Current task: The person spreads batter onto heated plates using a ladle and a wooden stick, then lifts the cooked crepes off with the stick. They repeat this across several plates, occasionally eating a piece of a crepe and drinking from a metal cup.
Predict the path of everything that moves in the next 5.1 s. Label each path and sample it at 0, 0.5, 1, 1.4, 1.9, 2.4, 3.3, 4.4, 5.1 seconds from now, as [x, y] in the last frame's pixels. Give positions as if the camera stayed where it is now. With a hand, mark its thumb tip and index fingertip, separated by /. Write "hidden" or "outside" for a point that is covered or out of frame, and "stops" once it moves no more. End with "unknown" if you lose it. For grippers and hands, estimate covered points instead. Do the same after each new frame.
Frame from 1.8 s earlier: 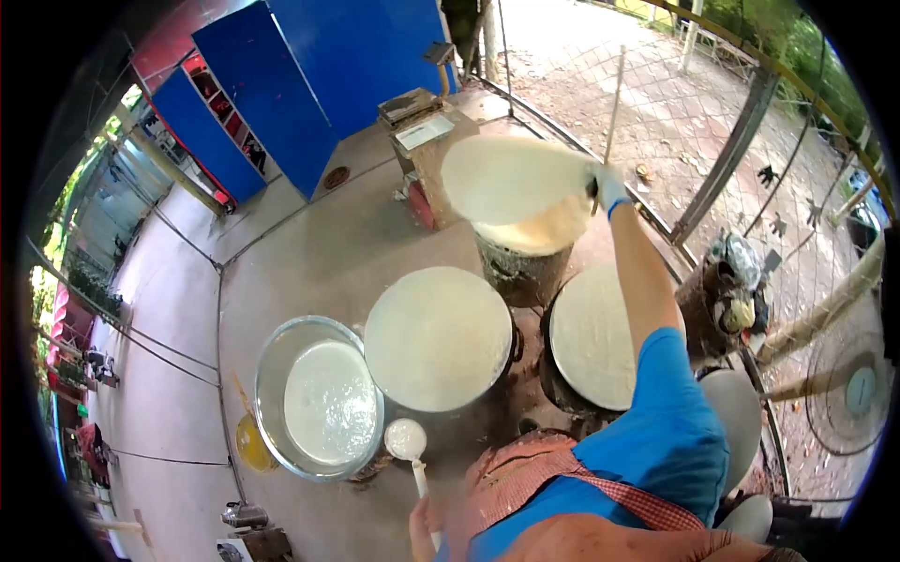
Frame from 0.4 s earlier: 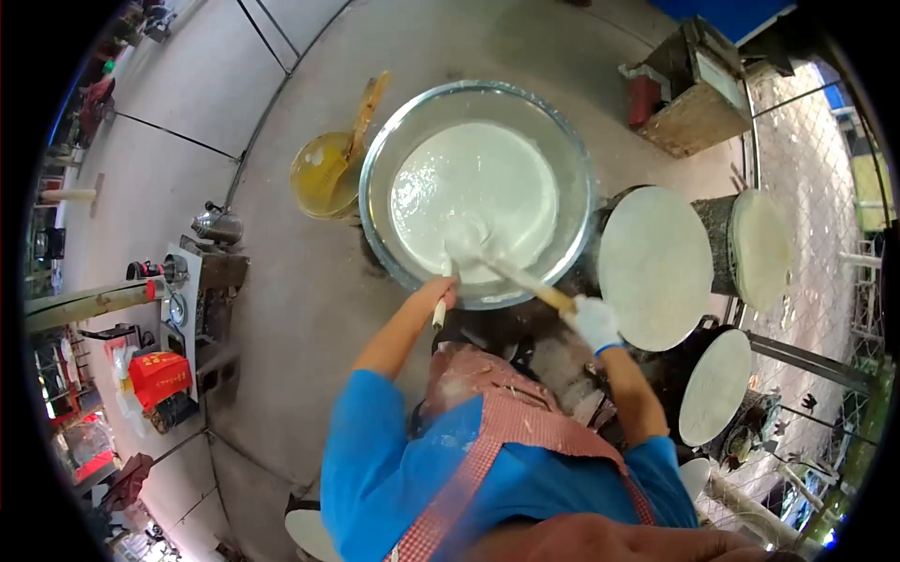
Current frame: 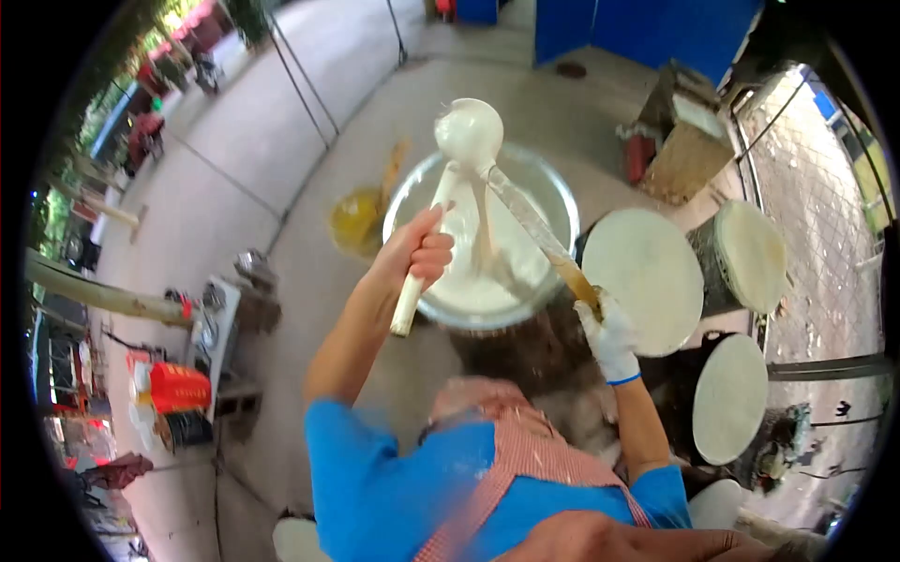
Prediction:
ladle with white handle: [447, 190] [455, 214] [658, 427] [720, 542] [737, 534] [709, 483] [692, 479] [665, 463] [656, 456]
long flat wooden stick: [541, 236] [533, 280] [622, 476] outside outside [694, 558] outside [701, 557] [675, 548]
left hand: [438, 210]/[450, 210] [443, 224]/[440, 232] [651, 419]/[657, 435] [708, 544]/[710, 541] [722, 525]/[739, 526] [690, 475]/[707, 473] [663, 492]/[678, 479] [633, 487]/[641, 472] [626, 479]/[637, 464]
right hand: [584, 304]/[597, 288] [563, 346]/[571, 340] [590, 526]/[591, 524] outside outside [678, 559]/[677, 557] outside outside/[691, 561] outside

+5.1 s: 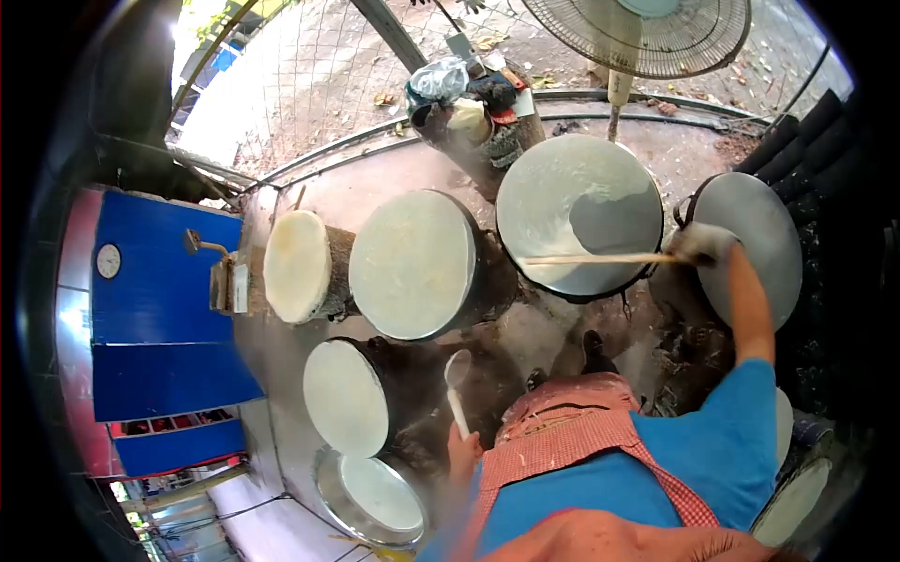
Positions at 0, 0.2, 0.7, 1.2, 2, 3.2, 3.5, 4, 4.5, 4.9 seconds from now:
ladle with white handle: [454, 396] [450, 390] [428, 419] [431, 417] [486, 385] [490, 293] [544, 275] [453, 379] [397, 513] [396, 524]
long flat wooden stick: [605, 259] [668, 301] [609, 332] [604, 293] [653, 190] [623, 272] [594, 283] [509, 308] [385, 414] [380, 508]
left hand: [477, 432]/[465, 417] [463, 431]/[455, 414] [439, 458]/[434, 439] [442, 458]/[439, 441] [486, 432]/[492, 413] [503, 321]/[497, 311] [558, 291]/[552, 293] [456, 396]/[465, 389] [413, 524]/[411, 514] [408, 528]/[408, 527]
right hand: [683, 266]/[675, 261] [709, 360]/[703, 352] [601, 378]/[610, 369] [601, 345]/[609, 334] [659, 246]/[660, 242] [650, 316]/[656, 309] [616, 343]/[626, 334] [564, 373]/[572, 353] [448, 427]/[447, 415] [385, 498]/[384, 489]

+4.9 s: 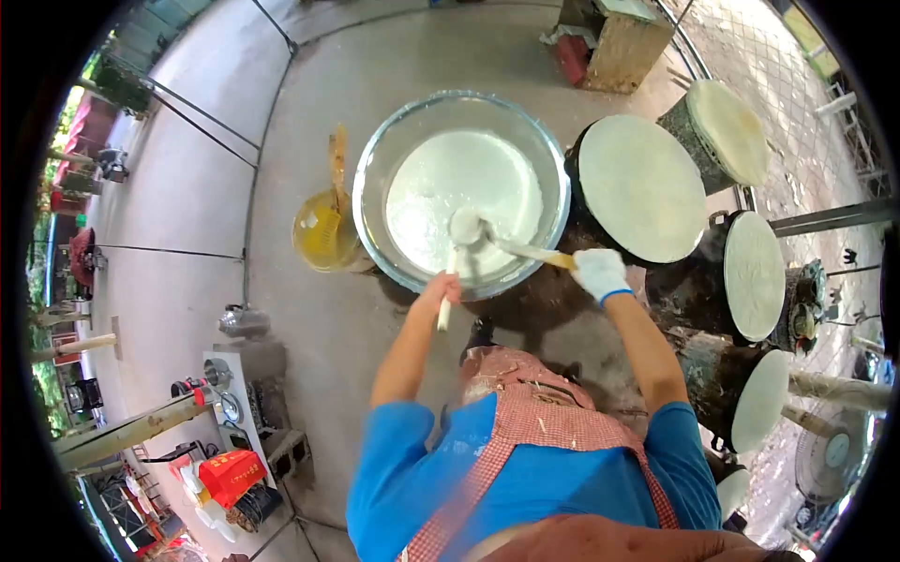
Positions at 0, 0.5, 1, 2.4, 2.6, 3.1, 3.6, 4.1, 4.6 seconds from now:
ladle with white handle: [456, 256] [444, 244] [351, 79] [740, 529] [725, 520] [762, 519] [749, 464] stops
long flat wooden stick: [532, 251] [519, 270] [507, 137] outside [704, 548] [698, 546] [732, 519] [705, 539] [727, 521]
left hand: [458, 278]/[458, 277] [440, 249]/[448, 252] [351, 156]/[330, 177] [733, 525]/[733, 524] [720, 517]/[723, 516] [753, 508]/[762, 510] [744, 453]/[752, 453] [745, 456]/[753, 453] [741, 462]/[750, 451]
right hand: [576, 273]/[587, 268] [555, 318]/[570, 310] [560, 250]/[565, 232] outside [677, 551]/[675, 552] [686, 539]/[684, 539] [714, 520]/[710, 520] [696, 536]/[694, 534] [702, 537]/[700, 534]

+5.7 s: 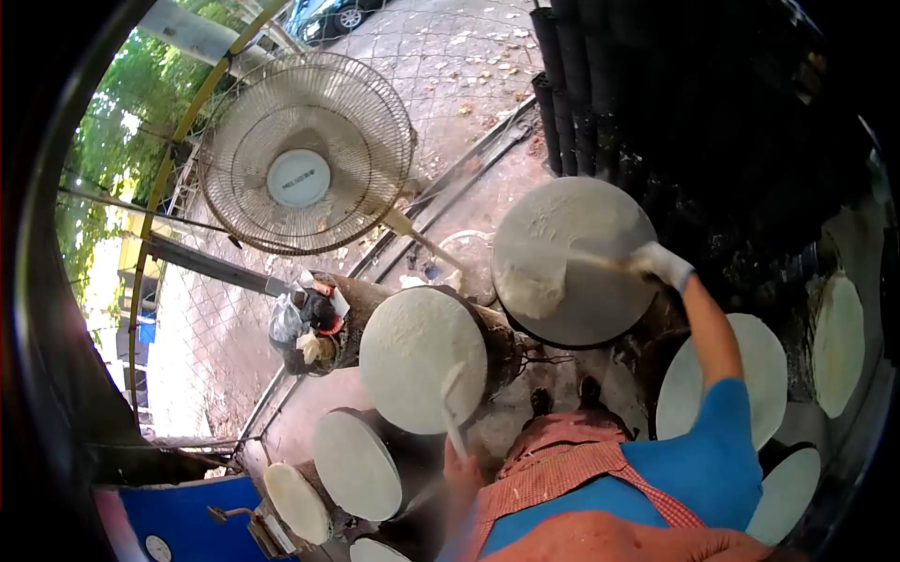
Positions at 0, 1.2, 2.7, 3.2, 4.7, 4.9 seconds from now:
ladle with white handle: [449, 412] [412, 453] [425, 429] [429, 421] [543, 485] [640, 473]
long flat wooden stick: [584, 257] [533, 368] [654, 295] [630, 285] [614, 441] [720, 469]
left hand: [474, 457]/[449, 434] [426, 493]/[415, 467] [441, 470]/[436, 460] [436, 447]/[430, 459] [533, 495]/[541, 499] [628, 483]/[622, 496]
right hand: [625, 266]/[622, 265] [555, 407]/[564, 400] [626, 351]/[622, 350] [637, 323]/[642, 317] [636, 494]/[639, 480] [706, 509]/[709, 497]

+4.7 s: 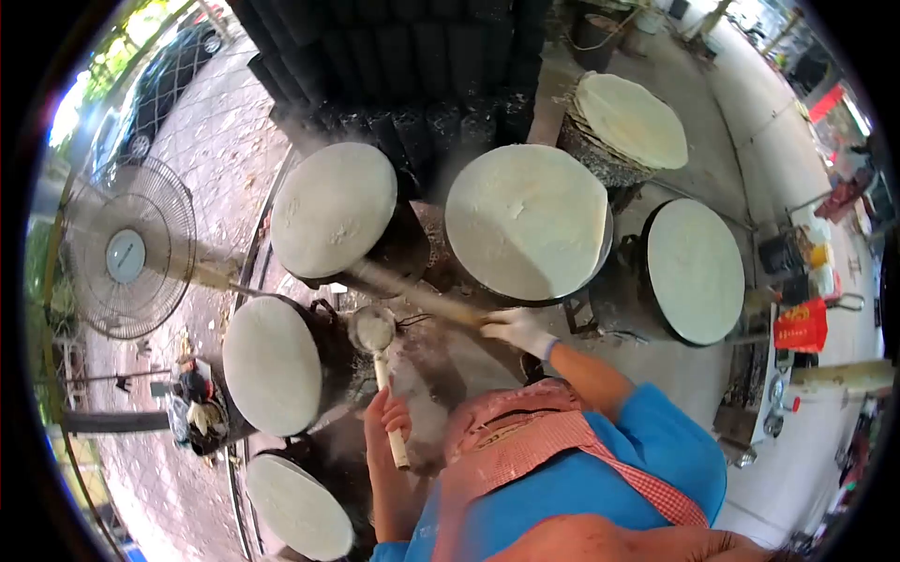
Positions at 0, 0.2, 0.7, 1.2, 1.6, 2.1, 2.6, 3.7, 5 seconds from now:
ladle with white handle: [381, 368] [460, 299] [511, 249] [497, 263] [469, 306] [448, 372] [420, 439] [475, 483] outside
long flat wooden stick: [422, 296] [566, 259] [568, 250] [570, 237] [547, 284] [554, 263] [514, 328] hidden outside
left hand: [384, 386]/[389, 382] [460, 317]/[463, 330] [528, 259]/[518, 256] [509, 272]/[506, 275] [473, 330]/[482, 338] [448, 409]/[459, 389] [430, 463]/[434, 448] [492, 502]/[491, 485] outside
right hand: [490, 329]/[488, 320] [593, 299]/[588, 291] [608, 295]/[610, 285] [603, 284]/[605, 277] [595, 330]/[588, 332] [605, 313]/[610, 303] [571, 353]/[564, 342] [511, 318]/[516, 315] [369, 538]/[349, 531]

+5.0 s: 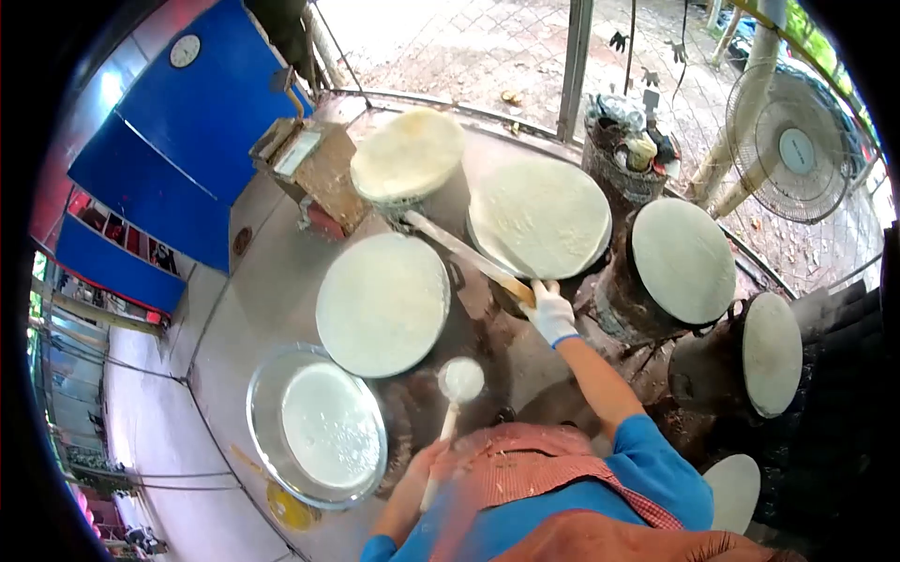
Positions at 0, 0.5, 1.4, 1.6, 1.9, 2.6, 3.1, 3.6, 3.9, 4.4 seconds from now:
ladle with white handle: [451, 413] [419, 389] [406, 389] [404, 396] [382, 420] [347, 474] [214, 490] [228, 481] [232, 416] [499, 259]
long flat wooden stick: [471, 257] [502, 108] [446, 49] [466, 130] [455, 110] [324, 435] [246, 419] [275, 429] [304, 386] [623, 295]
thin round cooked crepe: [540, 218] [557, 167] [395, 119] [407, 155] stops
left hand: [449, 435]/[462, 427] [423, 419]/[432, 403] [422, 413]/[422, 391] [420, 421]/[419, 401] [397, 443]/[398, 421] [352, 471]/[357, 476] [217, 494]/[218, 484] [239, 498]/[243, 497] [260, 456]/[264, 447] [491, 274]/[512, 271]
right hand: [525, 307]/[537, 285] [565, 125]/[568, 126] [447, 89]/[452, 94] [454, 140]/[456, 147] [458, 147]/[473, 149] [341, 419]/[346, 405] [288, 416]/[284, 393] [329, 436]/[331, 420] [388, 421]/[393, 405] [657, 346]/[660, 340]

